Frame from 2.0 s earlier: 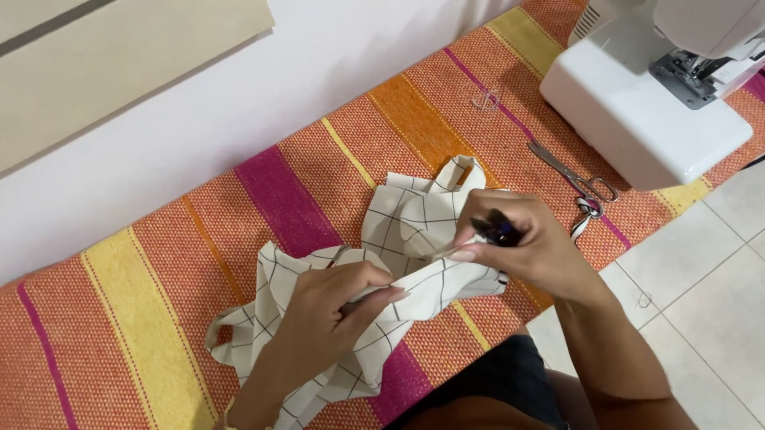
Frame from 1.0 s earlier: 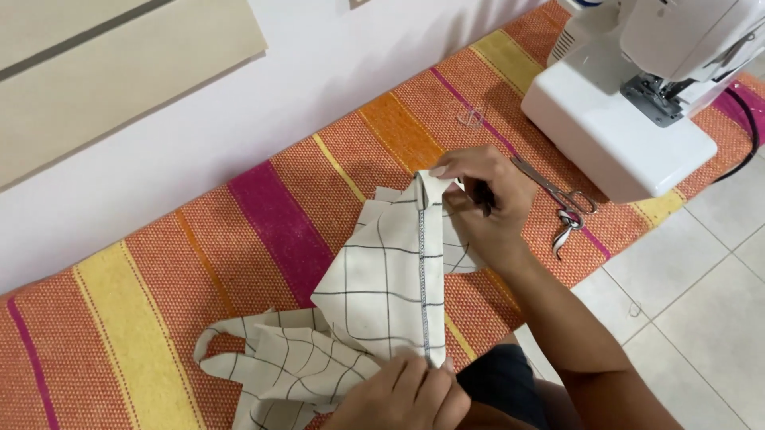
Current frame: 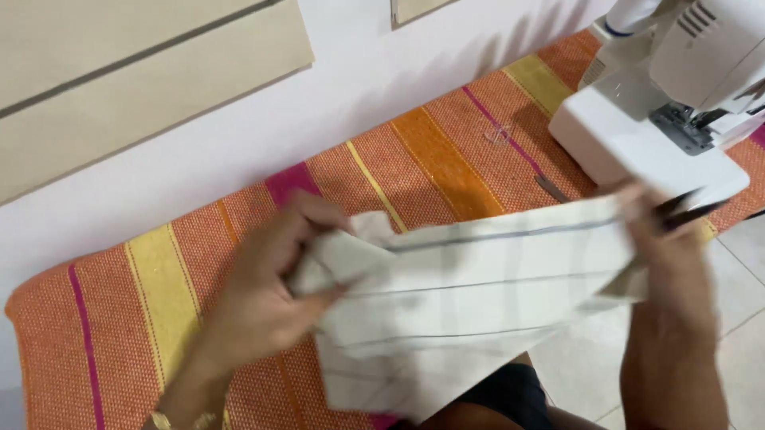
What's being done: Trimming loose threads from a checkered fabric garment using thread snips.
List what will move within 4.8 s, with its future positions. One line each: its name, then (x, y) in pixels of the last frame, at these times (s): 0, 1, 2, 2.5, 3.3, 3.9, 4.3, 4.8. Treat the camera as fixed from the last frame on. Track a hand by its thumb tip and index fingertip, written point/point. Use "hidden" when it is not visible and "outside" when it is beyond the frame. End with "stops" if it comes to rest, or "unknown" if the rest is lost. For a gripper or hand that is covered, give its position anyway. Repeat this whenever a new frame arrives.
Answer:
white checkered fabric garment: (454, 299) (427, 277) (431, 258) stops
black thread snips: (681, 211) (537, 206) (440, 280) (443, 279) (446, 283) (455, 275) (473, 292) (513, 281)
left hand: (362, 282)/(345, 231) (424, 275)/(435, 272) (422, 274)/(432, 266) (422, 273)/(433, 264) (424, 274)/(434, 261) (423, 275)/(435, 262) (424, 279)/(438, 269) (427, 273)/(434, 263)
right hand: (618, 197)/(613, 191) (507, 192)/(514, 176) (444, 269)/(434, 291) (447, 267)/(438, 290) (452, 270)/(443, 294) (460, 263)/(448, 282) (439, 285)/(440, 273) (483, 263)/(483, 261)

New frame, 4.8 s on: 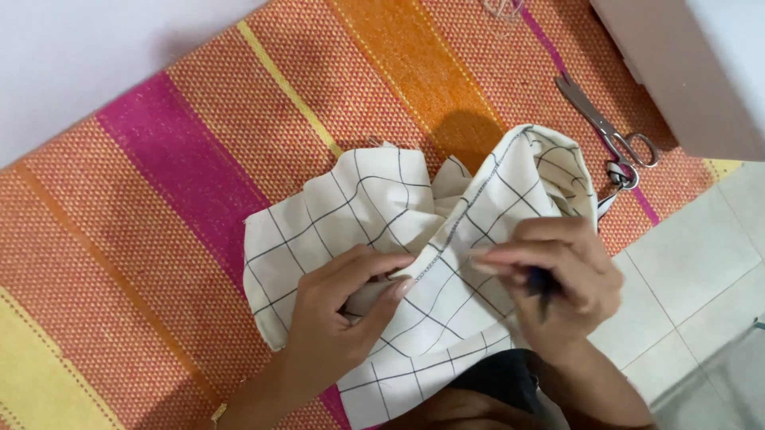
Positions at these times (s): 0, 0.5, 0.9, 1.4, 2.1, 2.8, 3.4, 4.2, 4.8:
black thread snips: (541, 287) (469, 247) (469, 249) (466, 249) (466, 249) (464, 250) (467, 250) (467, 250) (474, 255)
left hand: (408, 284)/(416, 261) (418, 260)/(436, 238) (415, 257)/(435, 232) (415, 257)/(437, 232) (415, 258)/(436, 230) (418, 264)/(438, 237) (416, 262)/(439, 230) (419, 264)/(440, 229) (420, 267)/(443, 235)
right hand: (491, 254)/(492, 252) (464, 253)/(436, 275) (462, 251)/(441, 266) (459, 249)/(438, 266) (459, 251)/(437, 267) (467, 250)/(447, 266) (463, 247)/(444, 271) (463, 248)/(443, 272) (473, 249)/(450, 271)

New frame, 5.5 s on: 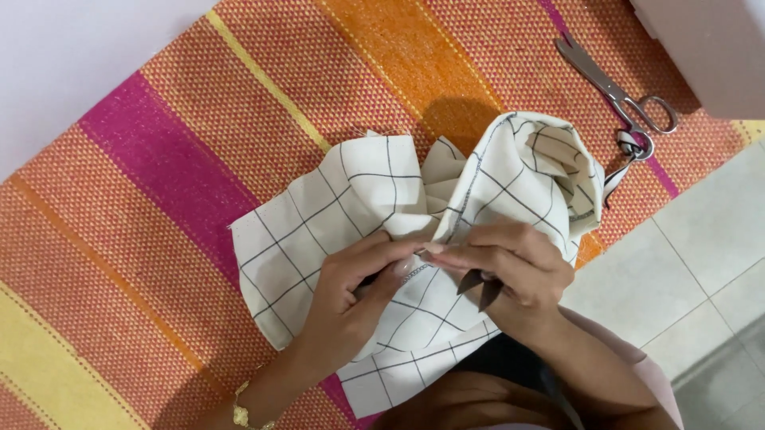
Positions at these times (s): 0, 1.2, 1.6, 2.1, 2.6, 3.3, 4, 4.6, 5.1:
white checkered fabric garment: (410, 245) (411, 260) (409, 259) (412, 259) (407, 264) (409, 267) (410, 267) (414, 266) (414, 246)
black thread snips: (483, 284) (518, 284) (497, 291) (548, 251) (489, 256) (500, 322) (540, 280) (541, 349) (595, 276)
left hand: (408, 262)/(436, 237) (426, 269)/(439, 262) (425, 267)/(440, 259) (430, 277)/(440, 274) (431, 300)/(428, 300) (429, 298)/(435, 284) (415, 286)/(415, 288) (498, 383)/(494, 351) (414, 305)/(438, 268)
right hand: (430, 259)/(443, 249) (449, 267)/(449, 251) (457, 243)/(452, 242) (488, 207)/(492, 205) (453, 218)/(470, 218) (445, 270)/(439, 257) (463, 256)/(455, 250) (500, 268)/(521, 285) (565, 301)/(561, 256)

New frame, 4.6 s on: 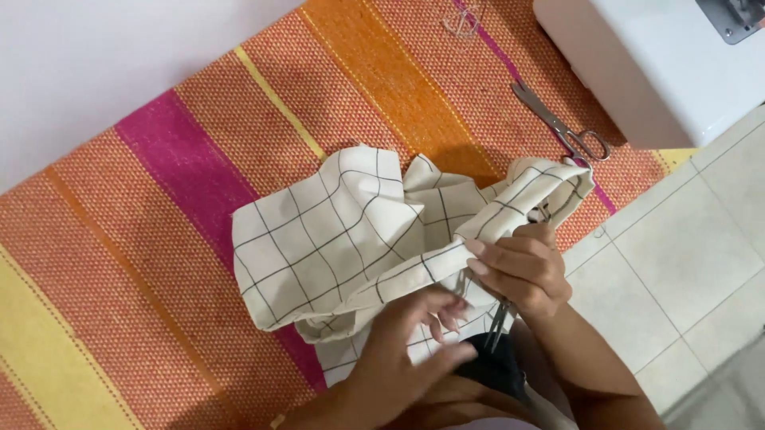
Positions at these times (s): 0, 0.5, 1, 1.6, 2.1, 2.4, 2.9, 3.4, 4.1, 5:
black thread snips: (500, 320) (539, 253) (462, 290) (460, 291) (456, 291) (459, 291) (458, 290) (467, 296) (460, 292) (461, 292)
left hand: (464, 349)/(461, 327) (394, 304)/(417, 269) (429, 276)/(428, 268) (433, 279)/(435, 281) (430, 278)/(428, 280) (433, 278)/(435, 280) (430, 277)/(435, 282) (430, 280)/(424, 275) (435, 281)/(438, 289) (435, 279)/(442, 292)
right hand: (467, 254)/(482, 265) (515, 272)/(514, 241) (465, 286)/(436, 300) (465, 284)/(442, 300) (463, 286)/(434, 297) (468, 285)/(438, 294) (464, 285)/(435, 295) (478, 284)/(447, 295) (465, 286)/(437, 301) (468, 286)/(439, 298)

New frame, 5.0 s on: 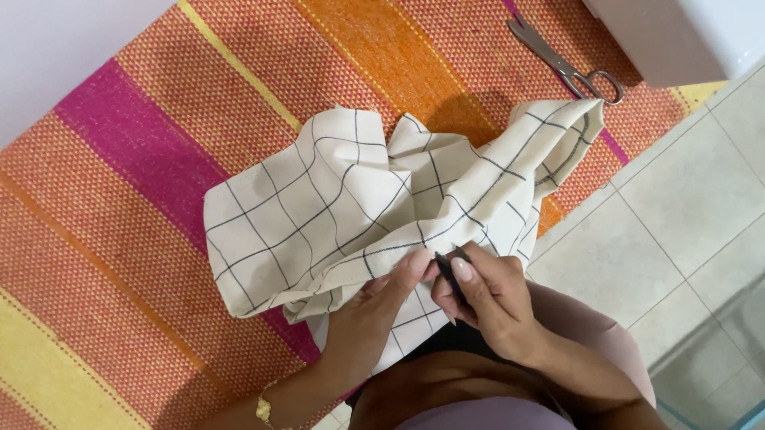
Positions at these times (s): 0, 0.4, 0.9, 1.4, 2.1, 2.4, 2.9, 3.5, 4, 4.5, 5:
white checkered fabric garment: (391, 221) (390, 222) (392, 222) (391, 222) (392, 222) (392, 222) (393, 223) (393, 222) (394, 226) (394, 233) (384, 238)
black thread snips: (453, 271) (445, 275) (448, 275) (448, 274) (447, 274) (448, 274) (449, 274) (507, 285) (495, 285) (479, 264) (535, 216)
left hand: (424, 258)/(434, 270) (418, 258)/(416, 262) (423, 253)/(425, 281) (420, 253)/(423, 277) (422, 254)/(427, 271) (422, 254)/(429, 274) (423, 256)/(430, 268) (420, 259)/(423, 256) (422, 251)/(426, 250) (415, 245)/(431, 248) (419, 275)/(435, 264)
right hand: (460, 265)/(430, 279) (456, 270)/(430, 291) (454, 267)/(428, 288) (452, 267)/(427, 285) (452, 268)/(427, 286) (453, 268)/(428, 285) (454, 267)/(426, 285) (475, 267)/(459, 255) (449, 247)/(454, 241) (461, 226)/(465, 219) (472, 178)/(461, 143)

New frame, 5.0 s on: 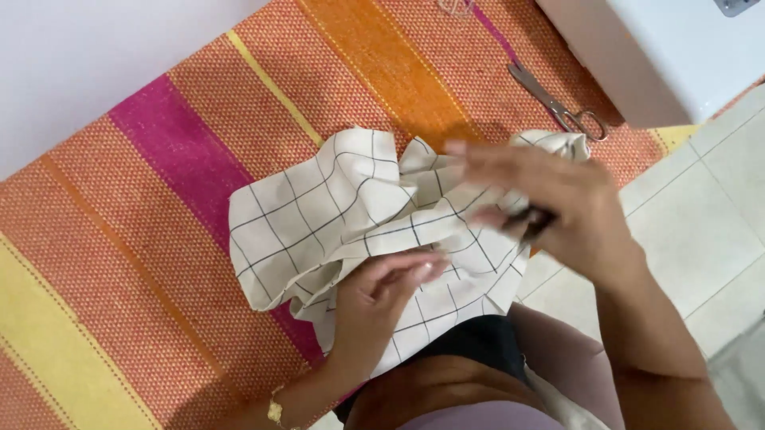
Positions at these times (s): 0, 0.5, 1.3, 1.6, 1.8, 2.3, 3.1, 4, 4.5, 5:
white checkered fabric garment: (394, 239) (394, 248) (388, 256) (397, 253) (398, 252) (393, 250) (396, 267) (359, 256) stops
black thread snips: (530, 223) (520, 233) (545, 197) (579, 20) outside (583, 153) (453, 206) (456, 250) (421, 210) (417, 269)
left hand: (425, 273)/(439, 266) (384, 245)/(394, 238) (391, 267)/(418, 240) (390, 263)/(415, 231) (393, 262)/(416, 225) (398, 263)/(400, 245) (350, 236)/(350, 235) (386, 276)/(378, 303) (369, 280)/(356, 277) (350, 280)/(342, 290)
right hand: (476, 188)/(468, 157) (472, 214)/(467, 210) (496, 151)/(489, 162) (560, 3)/outside outside (526, 170)/(528, 158) (425, 226)/(413, 208) (407, 267)/(389, 242) (373, 242)/(367, 242) (411, 285)/(389, 266)

